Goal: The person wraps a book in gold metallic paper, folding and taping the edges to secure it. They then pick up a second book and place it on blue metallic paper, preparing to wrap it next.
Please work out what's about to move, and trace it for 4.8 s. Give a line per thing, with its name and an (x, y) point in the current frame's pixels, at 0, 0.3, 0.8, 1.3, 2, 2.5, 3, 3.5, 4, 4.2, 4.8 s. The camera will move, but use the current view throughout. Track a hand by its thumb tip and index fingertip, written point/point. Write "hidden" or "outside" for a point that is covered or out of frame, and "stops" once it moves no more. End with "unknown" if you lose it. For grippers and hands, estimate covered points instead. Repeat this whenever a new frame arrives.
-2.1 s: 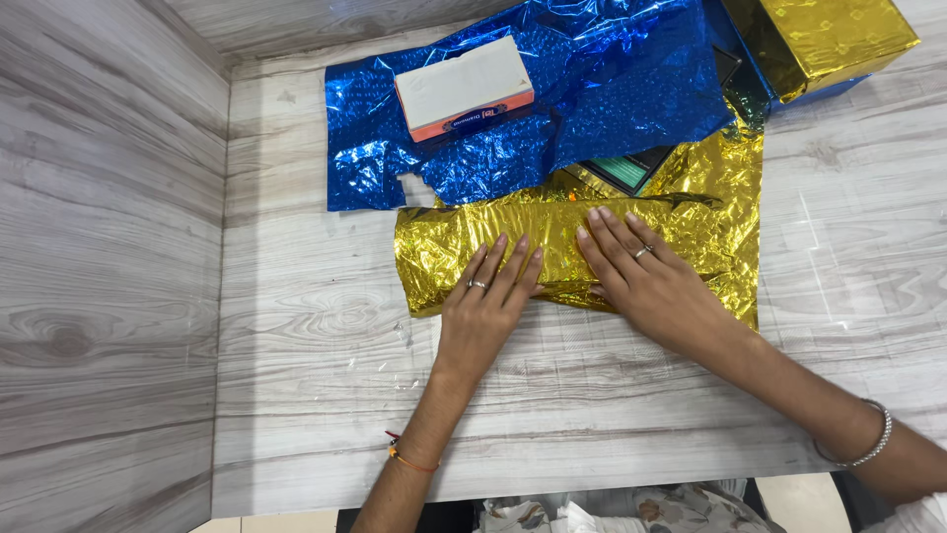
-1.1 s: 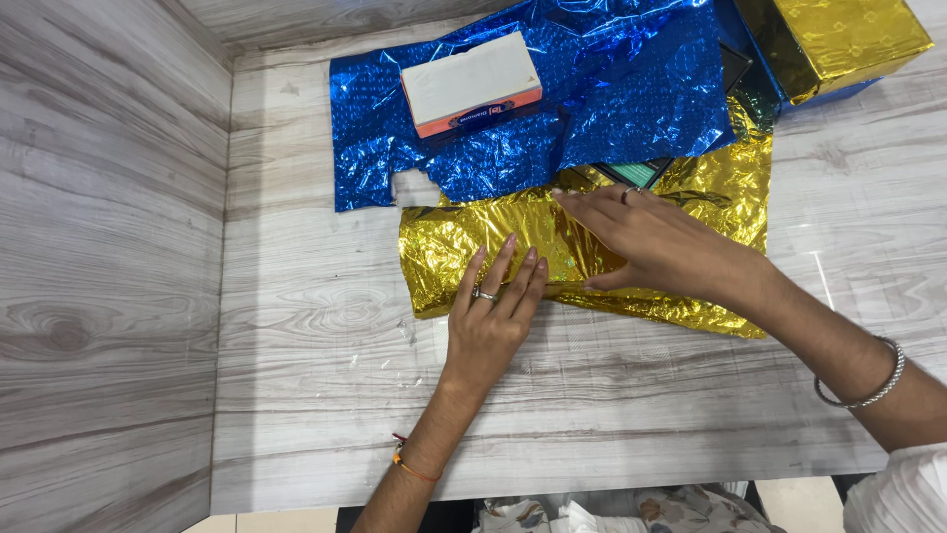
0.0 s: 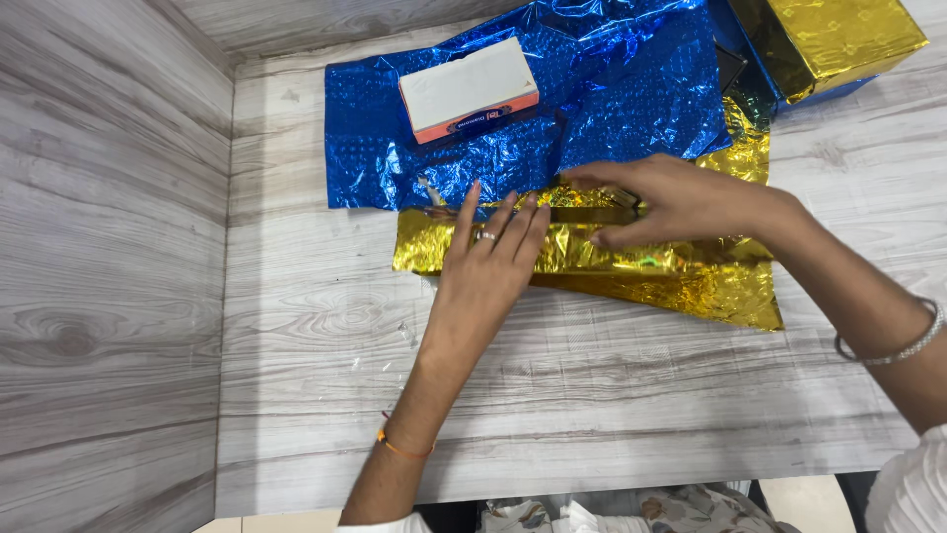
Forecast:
book wrapped in gold foil paper: (570, 244) (570, 227) (563, 224) stops
clear tape strip: hidden hidden hidden hidden (474, 309) (467, 313) (459, 316) (452, 319) (496, 277) (485, 257) (480, 237)
left hand: (518, 255)/(539, 206) (528, 248)/(542, 179) (517, 252)/(518, 201) (470, 258)/(488, 230) (473, 249)/(480, 235) (471, 252)/(477, 234) (472, 252)/(477, 236) (472, 254)/(477, 237) (477, 251)/(458, 207) (478, 250)/(435, 195) (478, 251)/(438, 199)
right hand: (596, 252)/(568, 172) (609, 271)/(604, 180) (628, 237)/(596, 192) (626, 226)/(594, 206) (495, 323)/(486, 308) (467, 305)/(468, 293) (460, 314)/(458, 297) (458, 326)/(466, 312) (501, 269)/(500, 222) (483, 242)/(481, 190) (485, 229)/(476, 190)

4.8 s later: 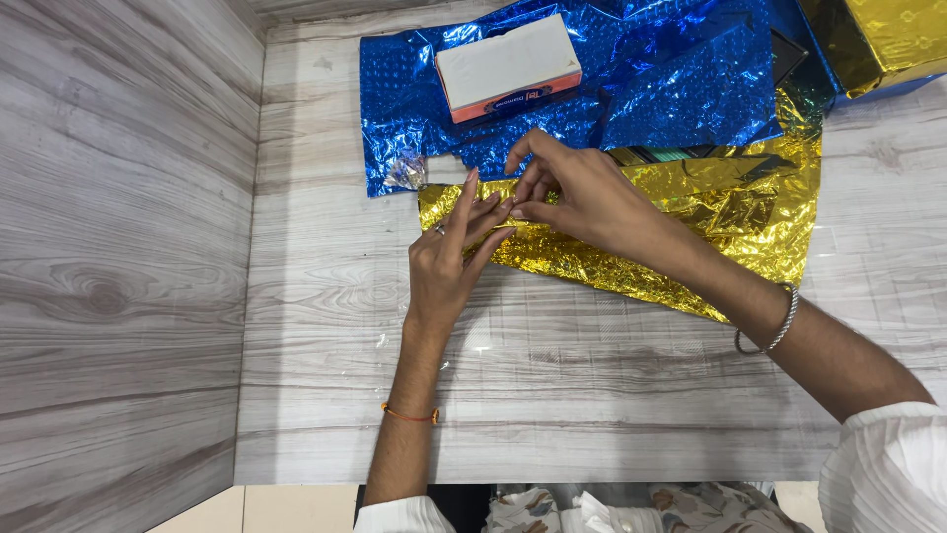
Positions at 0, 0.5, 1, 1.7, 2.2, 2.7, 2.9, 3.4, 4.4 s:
book wrapped in gold foil paper: (596, 204) (595, 204) (593, 200) (589, 198) (587, 197) (585, 198) stops
clear tape strip: (516, 216) (518, 205) (518, 215) (511, 211) (510, 211) (509, 216) (498, 211) stops
left hand: (510, 232)/(475, 175) (509, 230)/(476, 174) (510, 231)/(484, 175) (508, 231)/(456, 188) (511, 231)/(462, 200) (490, 238)/(472, 204) (492, 235)/(478, 208) (498, 227)/(462, 199) (437, 273)/(414, 226)
right hand: (520, 209)/(514, 168) (516, 197)/(507, 139) (528, 242)/(528, 224) (517, 237)/(518, 223) (518, 253)/(519, 237) (509, 249)/(518, 245) (509, 250)/(518, 249) (506, 264)/(538, 256) (514, 265)/(545, 271)

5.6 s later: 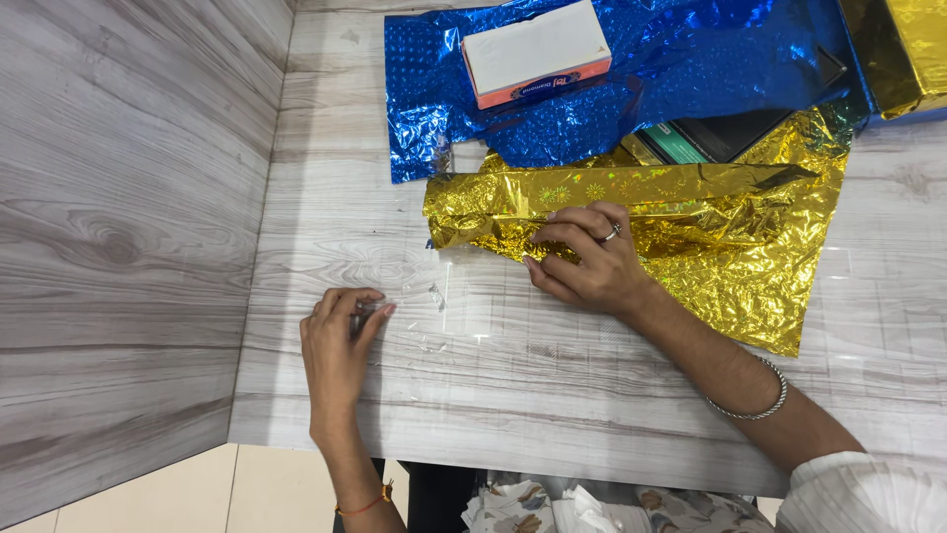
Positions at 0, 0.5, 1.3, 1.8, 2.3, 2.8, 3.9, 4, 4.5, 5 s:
clear tape strip: (365, 308) (363, 313) (600, 302) (616, 306) (633, 309) (719, 198) (675, 207) (675, 207) (670, 206) (681, 203)
left hand: (391, 312)/(378, 303) (372, 317)/(373, 308) (598, 302)/(595, 294) (612, 296)/(570, 239) (626, 304)/(589, 245) (684, 306)/(638, 203) (694, 301)/(653, 211) (689, 302)/(659, 210) (699, 315)/(673, 222) (696, 316)/(664, 234)
right hand: (527, 262)/(556, 270) (527, 260)/(554, 270) (613, 321)/(611, 305) (646, 336)/(623, 309) (650, 335)/(648, 328) (722, 207)/(737, 198) (686, 231)/(687, 215) (687, 232)/(687, 214) (673, 267)/(675, 226) (689, 223)/(695, 206)

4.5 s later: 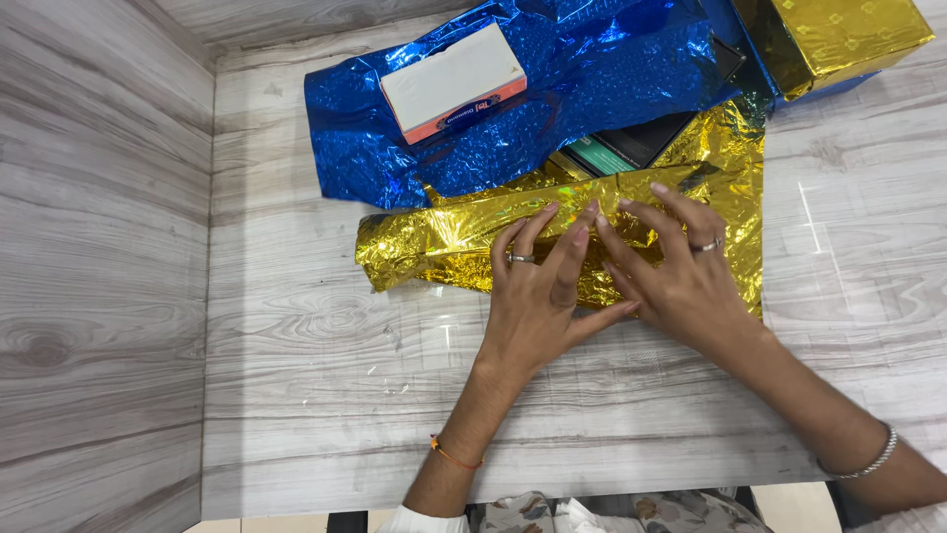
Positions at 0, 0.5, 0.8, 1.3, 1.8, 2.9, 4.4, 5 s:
book wrapped in gold foil paper: (530, 222) (530, 222) (531, 223) (535, 226) (534, 229) (551, 235) (509, 207) (510, 208)
left hand: (636, 313)/(581, 235) (633, 314)/(578, 245) (626, 313)/(595, 254) (625, 311)/(603, 261) (623, 311)/(606, 261) (585, 295)/(569, 270) (502, 231)/(467, 193) (506, 230)/(476, 191)
right hand: (609, 268)/(601, 230) (612, 225)/(613, 209) (598, 211)/(606, 158) (604, 194)/(594, 183) (602, 197)/(601, 185) (611, 227)/(603, 191) (645, 249)/(624, 234) (610, 313)/(620, 235)

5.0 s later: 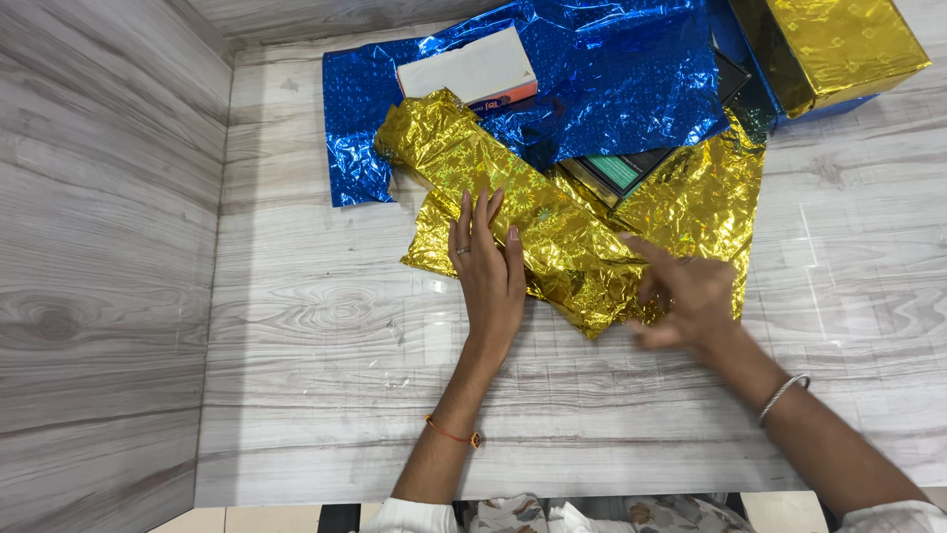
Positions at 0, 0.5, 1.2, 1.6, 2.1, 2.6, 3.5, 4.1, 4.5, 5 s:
left hand: (514, 229)/(485, 190) (516, 231)/(490, 191) (516, 231)/(496, 194) (517, 232)/(498, 195) (516, 231)/(501, 195) (518, 232)/(502, 196) (518, 231)/(503, 196) (553, 255)/(559, 225) (553, 253)/(554, 221) (573, 270)/(574, 248)
right hand: (613, 314)/(625, 238) (585, 319)/(634, 242) (569, 351)/(566, 295) (574, 348)/(568, 284) (592, 318)/(595, 261) (620, 280)/(633, 264) (565, 330)/(577, 300) (571, 303)/(574, 291) (563, 300)/(569, 284) (597, 297)/(603, 289)

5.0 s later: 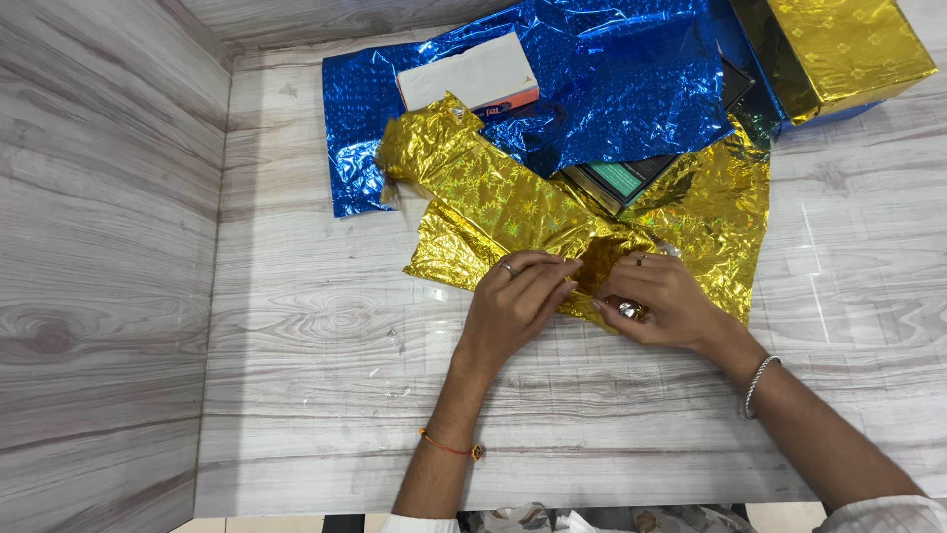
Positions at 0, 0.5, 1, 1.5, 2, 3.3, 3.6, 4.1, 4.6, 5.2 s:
left hand: (573, 283)/(574, 260) (567, 278)/(576, 253) (562, 274)/(559, 235) (588, 294)/(583, 248) (592, 294)/(585, 241) (566, 287)/(560, 287) (570, 290)/(566, 286) (574, 293)/(563, 285) (605, 309)/(587, 253) (570, 281)/(591, 246)
right hand: (597, 308)/(603, 300) (586, 305)/(587, 289) (582, 294)/(593, 284) (594, 297)/(602, 284) (590, 300)/(594, 286) (597, 274)/(599, 255) (605, 261)/(616, 238) (605, 258)/(620, 211) (611, 255)/(615, 234) (597, 268)/(592, 221)

